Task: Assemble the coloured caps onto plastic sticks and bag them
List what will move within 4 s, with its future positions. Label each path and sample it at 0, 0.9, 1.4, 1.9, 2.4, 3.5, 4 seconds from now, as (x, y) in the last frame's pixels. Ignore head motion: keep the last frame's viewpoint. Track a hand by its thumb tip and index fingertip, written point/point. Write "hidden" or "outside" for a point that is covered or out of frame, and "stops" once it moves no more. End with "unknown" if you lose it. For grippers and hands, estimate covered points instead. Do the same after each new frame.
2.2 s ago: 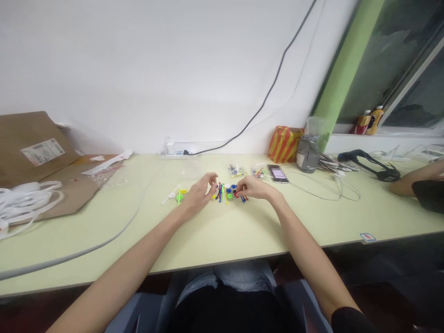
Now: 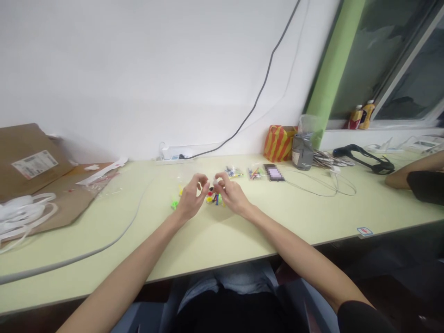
white plastic stick: (214, 183) (216, 180) (230, 173) (244, 185) (242, 190) stops
left hand: (209, 184)/(208, 181) (214, 188)/(212, 192) (199, 181)/(201, 185) (202, 181)/(203, 184) (203, 181)/(205, 184) (206, 183)/(207, 185) (208, 184)/(207, 185)
right hand: (216, 186)/(213, 181) (214, 185)/(215, 190) (231, 172)/(232, 182) (246, 183)/(246, 186) (244, 191)/(243, 191) (247, 191)/(246, 194) (247, 192)/(246, 190)

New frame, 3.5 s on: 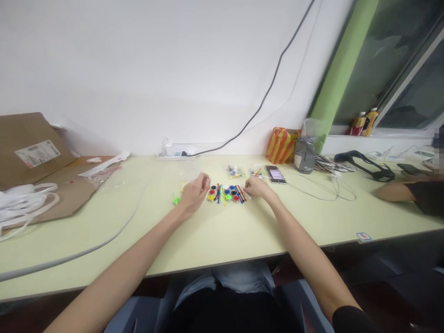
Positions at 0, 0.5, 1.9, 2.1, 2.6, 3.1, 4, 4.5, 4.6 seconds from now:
white plastic cap: hidden hidden (214, 186) (218, 188) (234, 187) (245, 187) (242, 186) hidden hidden
white plastic stick: (246, 192) (245, 191) (239, 187) (221, 187) hidden hidden hidden hidden hidden
yellow plastic cap: (184, 191) (184, 191) (184, 191) (184, 191) (184, 191) (184, 191) (207, 182) (215, 184) (217, 184)
yellow plastic stick: (183, 188) (183, 188) (183, 188) (183, 188) (183, 188) (183, 188) (212, 179) (216, 184) (217, 183)
left hand: (209, 181)/(209, 182) (211, 182)/(210, 183) (216, 188)/(214, 184) (222, 192)/(216, 187) (205, 183)/(208, 176) (171, 180)/(169, 183) (211, 183)/(205, 183) (216, 189)/(220, 183) (218, 189)/(220, 185)
right hand: (248, 191)/(247, 194) (248, 192)/(247, 190) (237, 182)/(238, 187) (221, 187)/(221, 189) (248, 182)/(247, 183) (247, 182)/(245, 184) (214, 188)/(212, 189) (218, 182)/(221, 185) (218, 183)/(222, 185)

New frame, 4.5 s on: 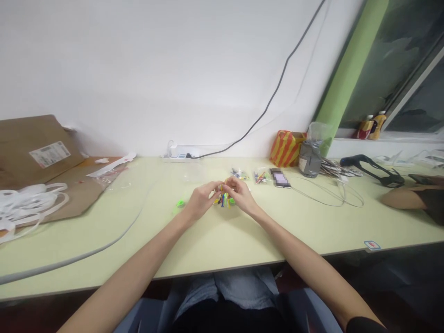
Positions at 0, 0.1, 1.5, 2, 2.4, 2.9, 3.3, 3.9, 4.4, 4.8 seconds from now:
yellow plastic cap: (220, 188) (222, 188) (218, 190) (219, 191) (221, 191) (221, 192) (248, 180) (252, 193) stops
yellow plastic stick: (221, 187) (222, 187) (245, 189) (245, 195) stops
left hand: (221, 192)/(225, 186) (223, 192)/(224, 188) (221, 193)/(217, 195) (222, 194)/(218, 195) (223, 195)/(223, 191) (226, 196)/(219, 191) (221, 191)/(221, 183) (218, 191)/(222, 183) (209, 188)/(215, 186) (190, 196)/(183, 194)
right hand: (223, 186)/(226, 188) (223, 186)/(226, 188) (243, 190)/(246, 194) (246, 191)/(250, 196) (246, 191)/(250, 199) (222, 191)/(222, 192) (248, 179)/(246, 179) (253, 195)/(251, 193) (265, 187)/(259, 185) (256, 188)/(252, 183)

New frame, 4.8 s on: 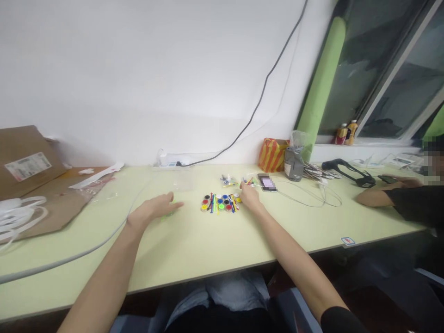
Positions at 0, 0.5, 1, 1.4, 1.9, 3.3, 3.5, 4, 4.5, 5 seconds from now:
green plastic cap: (173, 206) (175, 203) (192, 199) (206, 195) (211, 195) (207, 195) (208, 196) (211, 199) (210, 199) (212, 193)
green plastic stick: hidden hidden hidden (208, 194) (213, 191) (232, 187) (232, 191) (232, 197) hidden hidden
left hand: (179, 204)/(172, 203) (175, 206)/(176, 206) (206, 192)/(212, 190) (206, 200)/(212, 185) (210, 200)/(213, 196) (211, 198)/(208, 196) (212, 200)/(209, 197) (212, 204)/(212, 201) (216, 203)/(204, 207) (214, 199)/(211, 194)
right hand: (245, 194)/(241, 189) (247, 190)/(242, 184) (211, 196)/(207, 193) (209, 197)/(207, 199) (214, 194)/(212, 194) (227, 186)/(233, 192) (232, 190)/(236, 195) (231, 196)/(233, 202) (209, 194)/(210, 200) (213, 191)/(215, 191)

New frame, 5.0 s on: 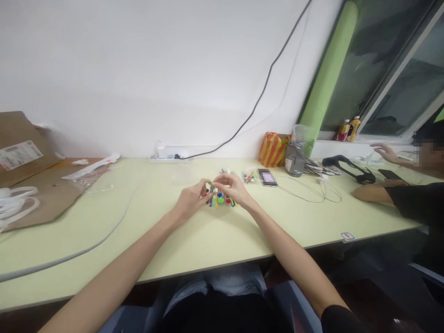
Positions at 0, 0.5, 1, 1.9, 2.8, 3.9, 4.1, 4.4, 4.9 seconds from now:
green plastic cap: (212, 187) (228, 192) (241, 197) stops
left hand: (213, 193)/(211, 187) (207, 193)/(212, 183) (208, 193)/(213, 184) (209, 193)/(214, 185) (187, 189)/(187, 179) (192, 191)/(191, 183) (192, 191)/(189, 181) (191, 192)/(185, 182) (191, 191)/(185, 182)
right hand: (214, 184)/(215, 185) (234, 185)/(232, 185) (241, 206)/(241, 203) (243, 197)/(245, 197) (243, 188)/(239, 182) (242, 186)/(233, 175) (239, 185)/(230, 174) (228, 182)/(223, 175) (237, 170)/(226, 163)

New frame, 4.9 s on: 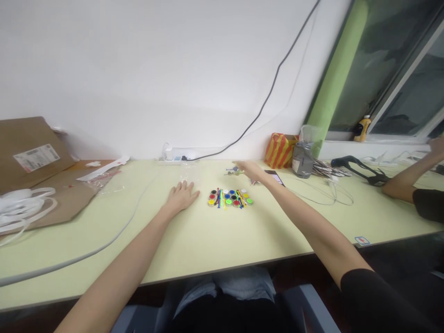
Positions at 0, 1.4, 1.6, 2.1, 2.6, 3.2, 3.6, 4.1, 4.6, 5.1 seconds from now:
clear plastic container: (189, 175) (203, 171) (203, 170) (187, 177) (184, 175) stops
small yellow plastic piece: hidden hidden hidden hidden hidden (227, 173) (227, 173) (228, 173) (225, 171) (211, 183)
left hand: (199, 192)/(193, 183) (207, 181)/(205, 168) (211, 187)/(204, 172) (186, 181)/(191, 183) (185, 183)/(187, 183) (181, 178)/(172, 169) (196, 189)/(200, 190) (199, 191)/(205, 192) (204, 187)/(209, 177) (212, 185)/(210, 184)
right hand: (244, 170)/(233, 163) (218, 181)/(221, 171) (222, 181)/(224, 170) (230, 181)/(231, 166) (232, 180)/(232, 166) (237, 176)/(237, 163) (231, 177)/(227, 171) (231, 174)/(227, 172) (225, 172)/(223, 172) (214, 183)/(212, 179)

